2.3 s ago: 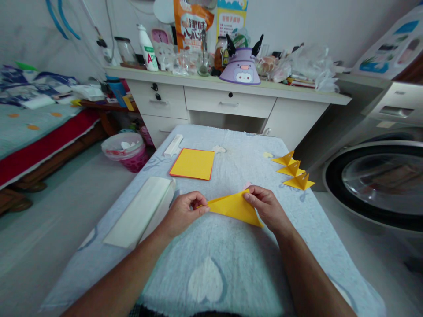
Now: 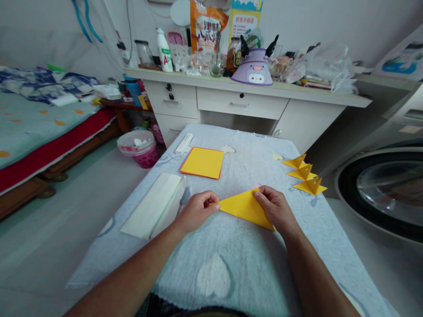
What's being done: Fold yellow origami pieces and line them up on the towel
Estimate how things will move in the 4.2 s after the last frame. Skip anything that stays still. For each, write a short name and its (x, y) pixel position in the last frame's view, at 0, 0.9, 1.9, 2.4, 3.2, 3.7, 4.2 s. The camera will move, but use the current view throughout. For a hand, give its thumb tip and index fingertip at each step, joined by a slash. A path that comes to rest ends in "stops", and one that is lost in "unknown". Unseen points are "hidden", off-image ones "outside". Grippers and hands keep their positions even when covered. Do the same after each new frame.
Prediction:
yellow origami paper sheet: (247, 207) (238, 198) (243, 198) stops
left hand: (219, 206)/(217, 207) (212, 203)/(212, 208) (246, 220)/(239, 206) (248, 229)/(244, 201) (245, 233)/(240, 206) (243, 240)/(240, 211) (243, 241)/(242, 212)
right hand: (254, 192)/(258, 201) (239, 184)/(241, 190) (239, 185)/(241, 186) (246, 185)/(246, 186) (253, 222)/(245, 210) (258, 228)/(256, 213) (277, 219)/(272, 216)

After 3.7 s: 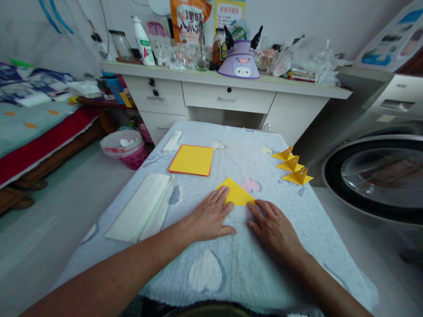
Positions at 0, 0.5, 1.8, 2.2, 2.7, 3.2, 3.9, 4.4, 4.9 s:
yellow origami paper sheet: (234, 193) (235, 194) (225, 193) (224, 194) (225, 193) (227, 192) (228, 193) (229, 189) (226, 203)
left hand: (235, 234)/(232, 206) (235, 235)/(234, 207) (206, 231)/(206, 207) (201, 230)/(199, 209) (210, 226)/(211, 206) (216, 229)/(216, 211) (212, 210)/(210, 194) (211, 207)/(213, 197) (211, 199)/(214, 187)
right hand: (249, 221)/(247, 206) (267, 211)/(263, 208) (237, 202)/(227, 197) (236, 202)/(228, 196) (234, 201)/(226, 195) (223, 225)/(220, 200) (241, 199)/(242, 183) (251, 195)/(247, 193) (245, 198)/(245, 200)

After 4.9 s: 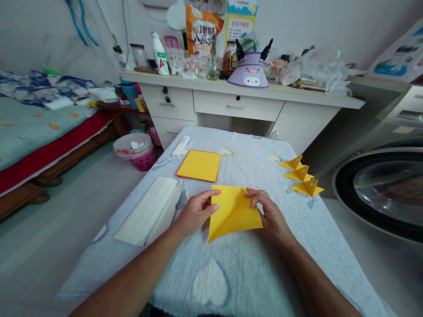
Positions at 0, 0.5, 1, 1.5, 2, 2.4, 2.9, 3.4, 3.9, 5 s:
yellow origami paper sheet: (233, 210) (223, 212) (230, 207) (231, 207) (233, 196) (235, 193) (234, 196) (232, 197) (234, 202) (232, 206)
left hand: (218, 206)/(220, 193) (208, 209)/(218, 195) (217, 207)/(221, 196) (217, 208)/(218, 186) (212, 203)/(217, 187) (222, 209)/(223, 203) (222, 206)/(222, 197) (218, 197)/(212, 194) (220, 200)/(219, 195) (211, 196)/(210, 197)
right hand: (252, 207)/(252, 209) (244, 222)/(239, 222) (251, 213)/(247, 211) (246, 220)/(242, 206) (250, 208)/(245, 203) (250, 207)/(246, 205) (253, 202)/(251, 207) (250, 202)/(256, 195) (253, 201)/(248, 196) (254, 203)/(252, 203)

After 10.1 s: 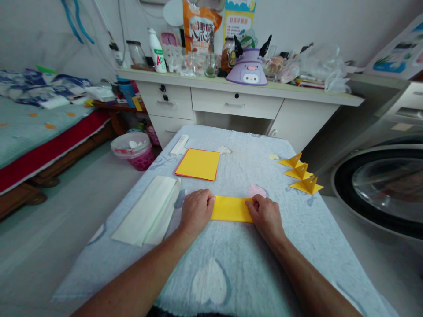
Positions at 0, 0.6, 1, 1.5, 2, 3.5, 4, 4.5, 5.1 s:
yellow origami paper sheet: (231, 209) (231, 209) (230, 209) (229, 208) (227, 209) (234, 205) (243, 217) (240, 208) (234, 196)
left hand: (211, 198)/(211, 204) (211, 200)/(213, 191) (214, 205)/(221, 208) (225, 216)/(220, 208) (207, 218)/(215, 204) (222, 217)/(215, 182) (234, 206)/(228, 182) (232, 213)/(233, 181) (219, 200)/(225, 175)
right hand: (249, 201)/(251, 207) (250, 202)/(251, 200) (248, 206)/(242, 208) (231, 213)/(242, 207) (229, 216)/(241, 199) (257, 202)/(255, 200) (259, 201)/(260, 200) (257, 205)/(255, 202) (255, 205)/(246, 197)

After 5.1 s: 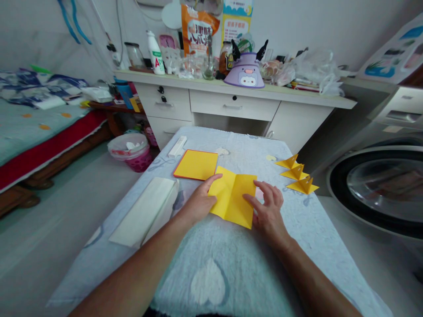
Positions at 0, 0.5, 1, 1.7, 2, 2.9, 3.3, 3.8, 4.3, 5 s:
yellow origami paper sheet: (232, 197) (234, 197) (240, 198) (232, 191) (237, 194) (238, 187) (239, 188) (237, 190) (239, 195) (239, 201)
left hand: (217, 201)/(223, 176) (217, 195)/(224, 182) (225, 203)/(226, 194) (215, 194)/(219, 190) (220, 198)/(224, 186) (220, 198)/(221, 198) (224, 200)/(223, 194) (223, 197)/(220, 192) (224, 196)/(218, 181) (223, 194)/(222, 194)
right hand: (252, 206)/(244, 198) (252, 205)/(246, 195) (257, 205)/(255, 196) (244, 218)/(242, 196) (247, 216)/(247, 197) (254, 211)/(253, 197) (256, 203)/(252, 204) (251, 202)/(249, 205) (253, 203)/(252, 189) (256, 199)/(252, 200)

